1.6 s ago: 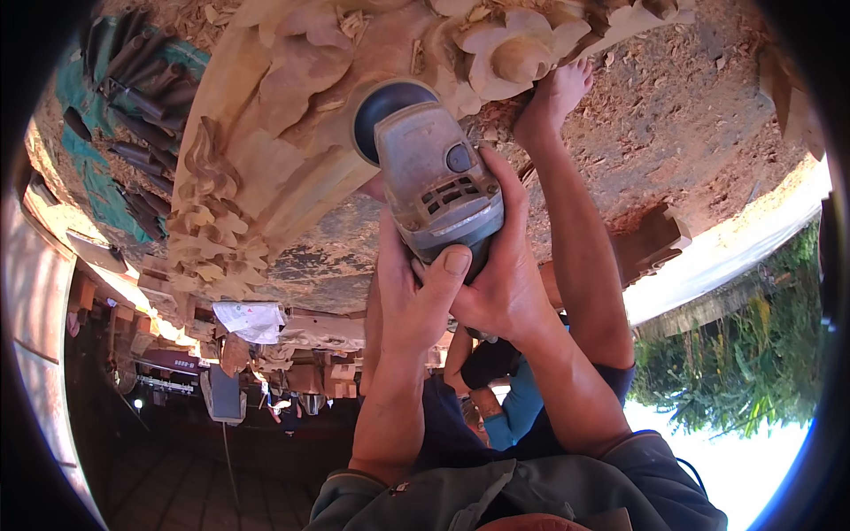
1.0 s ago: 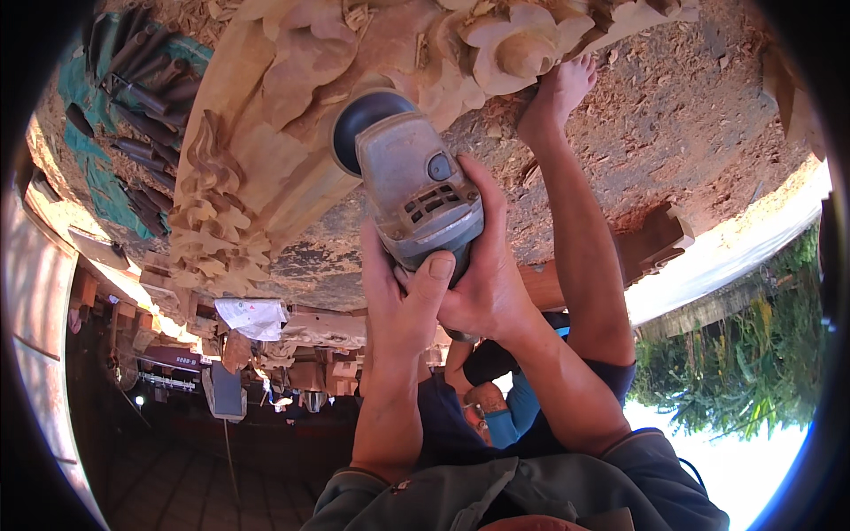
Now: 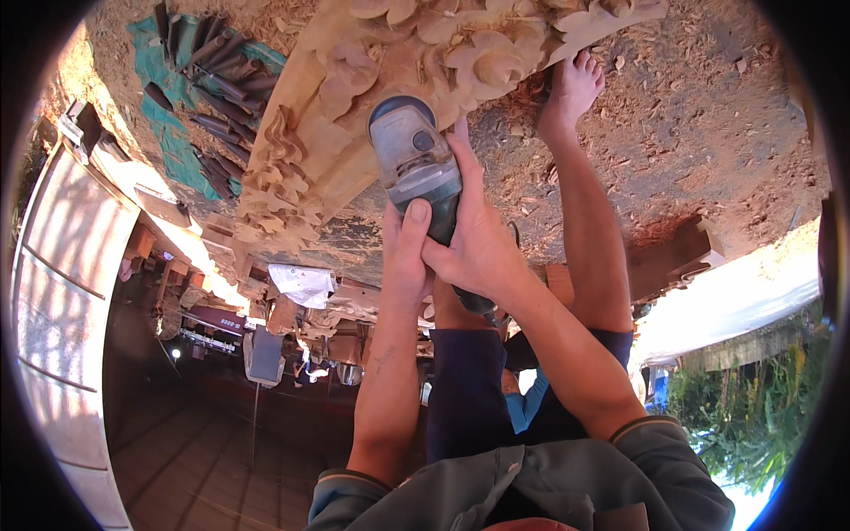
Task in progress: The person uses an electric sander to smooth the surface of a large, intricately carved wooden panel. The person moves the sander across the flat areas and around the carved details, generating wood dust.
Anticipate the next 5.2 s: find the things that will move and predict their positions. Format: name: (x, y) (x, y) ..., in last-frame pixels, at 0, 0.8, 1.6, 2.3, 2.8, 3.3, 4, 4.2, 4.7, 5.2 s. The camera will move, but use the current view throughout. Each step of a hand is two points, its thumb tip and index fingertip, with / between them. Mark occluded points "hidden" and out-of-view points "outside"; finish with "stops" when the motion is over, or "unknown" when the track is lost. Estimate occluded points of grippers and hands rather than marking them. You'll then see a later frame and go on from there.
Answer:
grey and green electric sander: (417, 170) (406, 153) (394, 156) (394, 154) (390, 157) (409, 164) (408, 176) (409, 174) (415, 170) (404, 171)
left hand: (417, 200)/(425, 166) (413, 176)/(400, 152) (398, 185)/(387, 156) (401, 188)/(388, 160) (396, 193)/(384, 164) (414, 199)/(406, 171) (415, 210)/(394, 172) (413, 212)/(397, 178) (424, 206)/(409, 173) (417, 207)/(397, 170)
right hand: (421, 229)/(459, 134) (394, 215)/(446, 127) (389, 212)/(439, 127) (393, 211)/(440, 126) (389, 214)/(433, 130) (409, 220)/(451, 135) (402, 230)/(445, 148) (404, 226)/(443, 149) (417, 223)/(456, 143) (401, 225)/(442, 145)

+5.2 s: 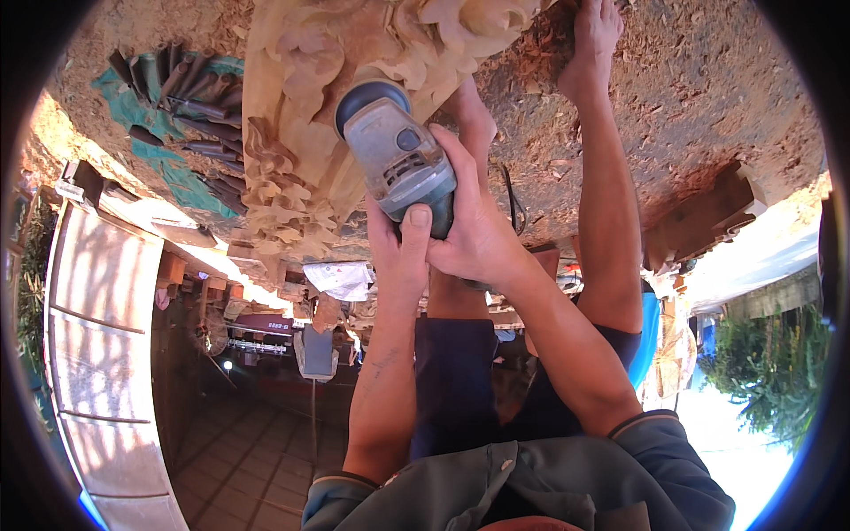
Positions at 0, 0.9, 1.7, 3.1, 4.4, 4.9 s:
grey and green electric sander: (404, 165) (397, 149) (568, 157) (510, 78) (481, 48) (515, 56)
left hand: (426, 205)/(399, 164) (409, 195)/(391, 158) (579, 234)/(564, 167) (535, 124)/(501, 62) (483, 98)/(518, 30) (532, 96)/(540, 37)
right hand: (412, 229)/(441, 126) (405, 222)/(439, 113) (543, 246)/(613, 116) (584, 127)/(474, 17) (542, 111)/outside (579, 123)/outside

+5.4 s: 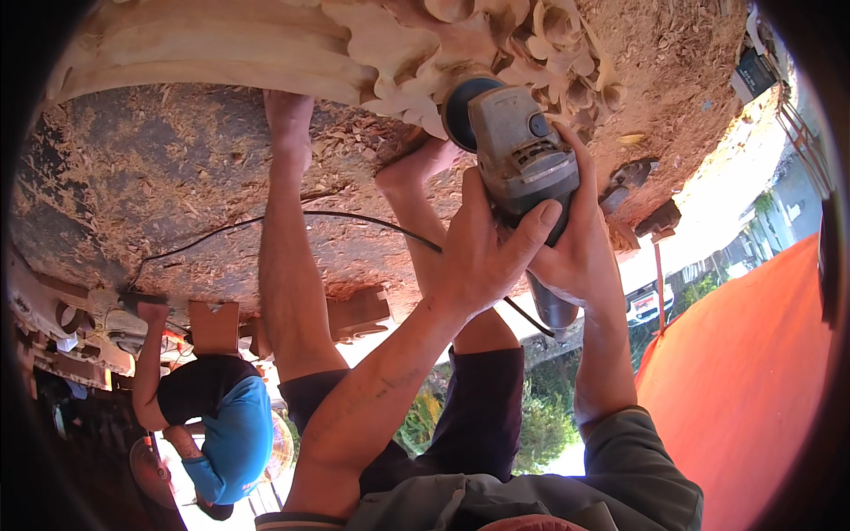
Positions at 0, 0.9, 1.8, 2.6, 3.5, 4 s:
grey and green electric sander: (522, 159) (526, 137) (517, 154) (508, 151) stops
left hand: (554, 208)/(515, 172) (571, 193)/(519, 158) (559, 208)/(506, 169) (553, 204)/(503, 160) (560, 210)/(506, 163) (551, 209)/(502, 163)
right hand: (505, 221)/(557, 124) (512, 206)/(563, 108) (492, 217)/(556, 127) stops

